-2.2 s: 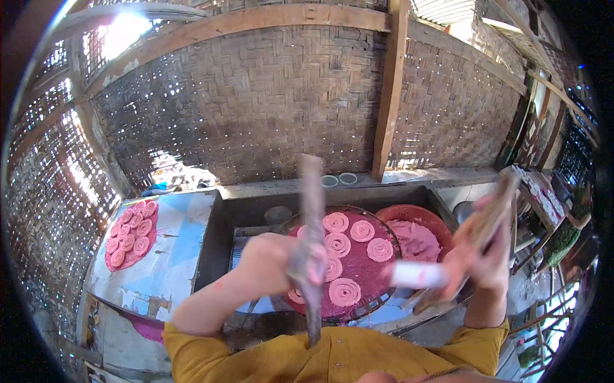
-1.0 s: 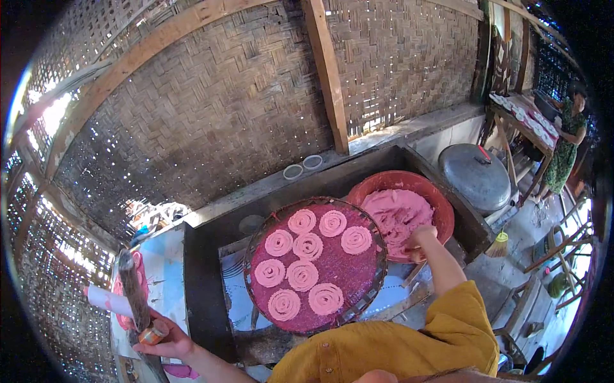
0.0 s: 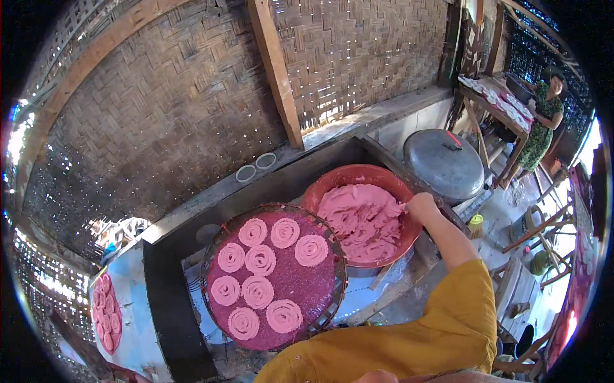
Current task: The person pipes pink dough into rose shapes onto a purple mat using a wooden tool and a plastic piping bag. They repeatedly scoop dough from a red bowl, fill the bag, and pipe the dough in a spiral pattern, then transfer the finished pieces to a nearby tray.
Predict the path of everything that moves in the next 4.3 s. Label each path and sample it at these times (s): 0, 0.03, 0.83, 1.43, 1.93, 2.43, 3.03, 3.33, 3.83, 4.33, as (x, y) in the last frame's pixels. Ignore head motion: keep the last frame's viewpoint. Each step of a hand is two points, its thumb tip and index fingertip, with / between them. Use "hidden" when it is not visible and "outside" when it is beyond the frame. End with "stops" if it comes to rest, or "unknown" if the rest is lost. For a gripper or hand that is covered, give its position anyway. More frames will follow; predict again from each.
wooden press handle with brass cylinder: (84, 352) (87, 354) (126, 378) (122, 381) (179, 364) (177, 349) (179, 356) (186, 351) (196, 352) (186, 350)
wooden press handle with white plunger: hidden hidden (112, 336) (164, 374) outside (205, 381) outside outside outside (202, 382)
flat dough spatula: (403, 207) (402, 208) (397, 228) (360, 231) (208, 336) (178, 365) (178, 364) (169, 373) (196, 361) (157, 377)
left hand: outside outside outside/(104, 368) (133, 371)/(127, 369) (189, 364)/(171, 341) (181, 348)/(167, 324) (180, 354)/(163, 333) (191, 350)/(175, 328) (198, 351)/(183, 331) (188, 347)/(172, 323)
right hand: (412, 207)/(416, 209) (411, 210)/(415, 212) (406, 231)/(409, 228) (379, 251)/(371, 247) (236, 339)/(205, 322) (207, 365)/(185, 365) (196, 365)/(179, 363) (187, 378)/(169, 377) (180, 375)/(167, 374) outside

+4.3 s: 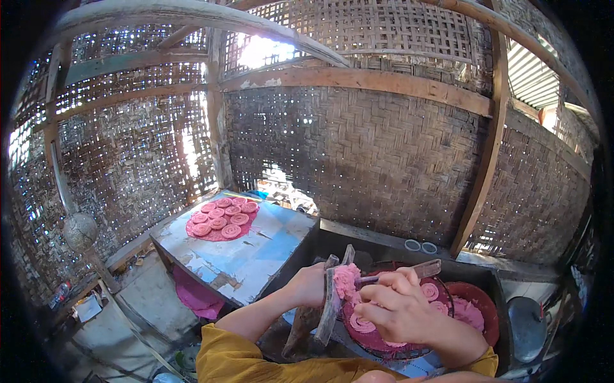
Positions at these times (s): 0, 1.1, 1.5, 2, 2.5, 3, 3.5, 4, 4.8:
wooden press handle with brass cylinder: (332, 297) (308, 283) (331, 298) (308, 286) (287, 265) (297, 258) (295, 258) (284, 264) (373, 275)
wooden press handle with white plunger: (303, 326) (311, 318) (301, 337) (309, 324) (316, 295) (326, 281) (322, 282) (325, 302) (440, 313)
flat dough spatula: (379, 279) (406, 288) (393, 292) (386, 287) (370, 297) (348, 301) (349, 307) (411, 308) (473, 320)
left hand: (342, 295)/(346, 274) (334, 296)/(343, 279) (338, 299)/(334, 281) (323, 288)/(328, 275) (296, 262)/(295, 254) (292, 249)/(304, 245) (283, 248)/(295, 245) (304, 273)/(301, 254) (394, 288)/(401, 250)
right hand: (369, 316)/(362, 307) (407, 300)/(410, 281) (396, 301)/(395, 286) (396, 292)/(397, 284) (372, 300)/(378, 291) (353, 304)/(360, 292) (354, 313)/(362, 297) (411, 317)/(414, 305) (463, 318)/(416, 315)

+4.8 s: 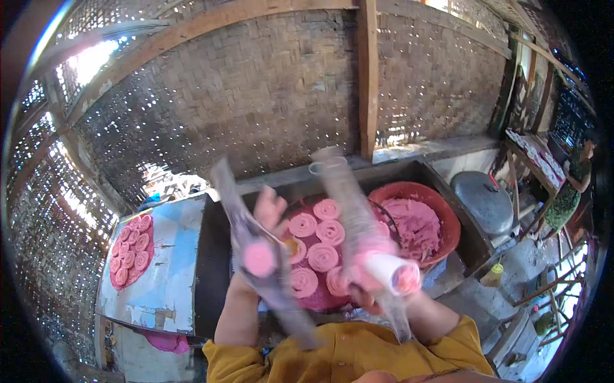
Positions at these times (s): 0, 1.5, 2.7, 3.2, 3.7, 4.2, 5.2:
wooden press handle with brass cylinder: (259, 259) (403, 284) (360, 225) (353, 216) (364, 225) (319, 200) (361, 217)
wooden press handle with white plunger: (372, 260) (432, 228) (368, 204) (360, 197) (368, 203) (362, 208) (382, 206)
left hand: (293, 262)/(281, 208) (371, 213)/(388, 119) (300, 176)/(323, 184) (290, 168)/(311, 178) (297, 174)/(316, 187) (278, 164)/(297, 179) (339, 255)/(340, 257)
right hand: (405, 259)/(344, 271) (443, 244)/(397, 250) (424, 247)/(402, 240) (426, 254)/(409, 239) (432, 263)/(417, 247) (400, 261)/(392, 239) (399, 256)/(386, 236)

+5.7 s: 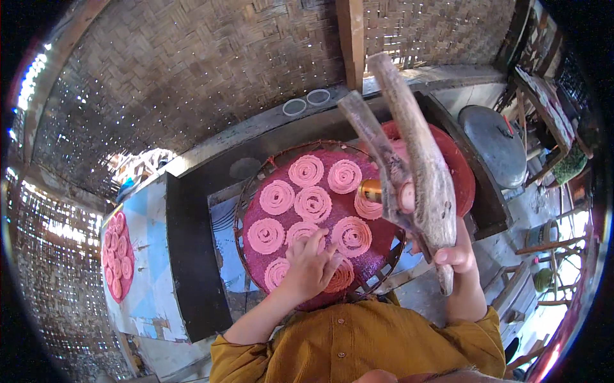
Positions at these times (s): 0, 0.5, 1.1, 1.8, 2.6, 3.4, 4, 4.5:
wooden press handle with brass cylinder: (390, 190) (452, 198) (438, 294) (396, 264) (381, 264) hidden hidden hidden
wooden press handle with white plunger: (434, 196) (489, 209) (458, 295) (386, 264) (357, 280) hidden hidden hidden
dark pink mesh mat with dough spirals: (319, 222) (319, 222) (319, 222) (306, 211) (313, 207) (219, 203) (149, 232) (133, 252)
left hand: (337, 262)/(336, 245) (337, 276)/(336, 246) (279, 245)/(261, 217) (234, 224)/(228, 214) (248, 209)/(243, 199) (164, 214)/(164, 198) (120, 250)/(116, 241) (157, 342)/(156, 345)
right hand: (440, 256)/(418, 214) (480, 262)/(457, 227) (456, 332)/(457, 300) (373, 290)/(406, 260) (377, 215)/(388, 211) (271, 171)/(261, 144) (173, 193)/(162, 181) (184, 235)/(175, 218)

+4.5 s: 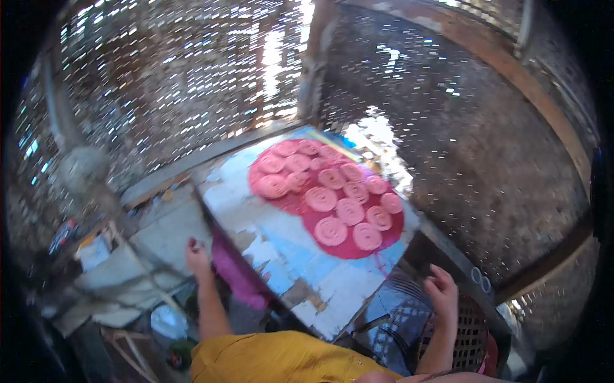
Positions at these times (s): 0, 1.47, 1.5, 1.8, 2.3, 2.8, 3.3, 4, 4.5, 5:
purple round mesh mat: hidden (246, 258) (246, 258) (242, 257) (247, 252) (256, 274) (258, 281) (234, 256) (201, 283) (419, 308)
left hand: (205, 241)/(196, 237) (317, 276)/(315, 263) (316, 277)/(314, 263) (279, 273)/(278, 268) (292, 249)/(281, 248) (236, 275)/(234, 263) (242, 278)/(231, 266) (267, 242)/(270, 235) (177, 292)/(188, 269) (387, 301)/(415, 294)
right hand: (429, 285)/(434, 268) (447, 361)/(452, 346) (447, 362)/(452, 347) (446, 360)/(450, 345) (438, 364)/(442, 350) (435, 366)/(439, 351) (429, 346)/(427, 340) (429, 350)/(423, 349) (420, 365)/(423, 352) (434, 357)/(412, 340)

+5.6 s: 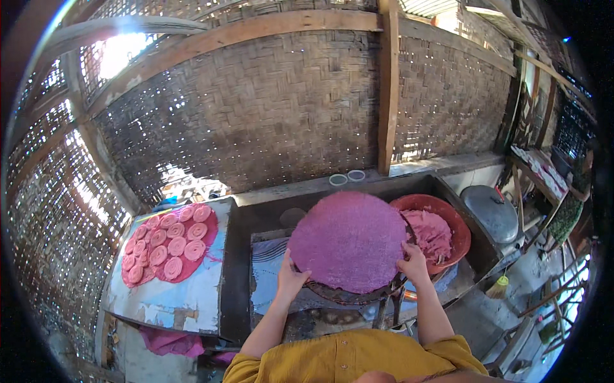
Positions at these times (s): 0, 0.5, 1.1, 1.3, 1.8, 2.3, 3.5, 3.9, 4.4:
wooden press handle with brass cylinder: (399, 296) (399, 296) (408, 297) (416, 293) (446, 278) (332, 274) stops
wooden press handle with white plunger: (381, 308) (381, 308) (397, 300) (410, 295) (463, 273) (335, 254) (336, 256) (326, 254) (318, 252)
purple round mesh mat: (347, 241) (350, 245) (339, 260) (339, 260) (339, 258) (322, 259) stops
round woven bamboo tray: (349, 257) (352, 251) (339, 265) stops
left hand: (310, 271)/(287, 249) (307, 272)/(284, 252) (281, 261)/(275, 229) (288, 261)/(279, 230) (310, 284)/(306, 249) (284, 198)/(331, 183) (279, 212)/(306, 192) (273, 212)/(299, 190) (269, 211)/(294, 189)
right hand: (400, 262)/(405, 242) (417, 266)/(430, 253) (388, 319)/(415, 299) (411, 330)/(417, 314) (455, 329)/(453, 298) (404, 301)/(368, 299) (396, 273)/(397, 297) (399, 279)/(401, 293) (409, 285)/(416, 294)

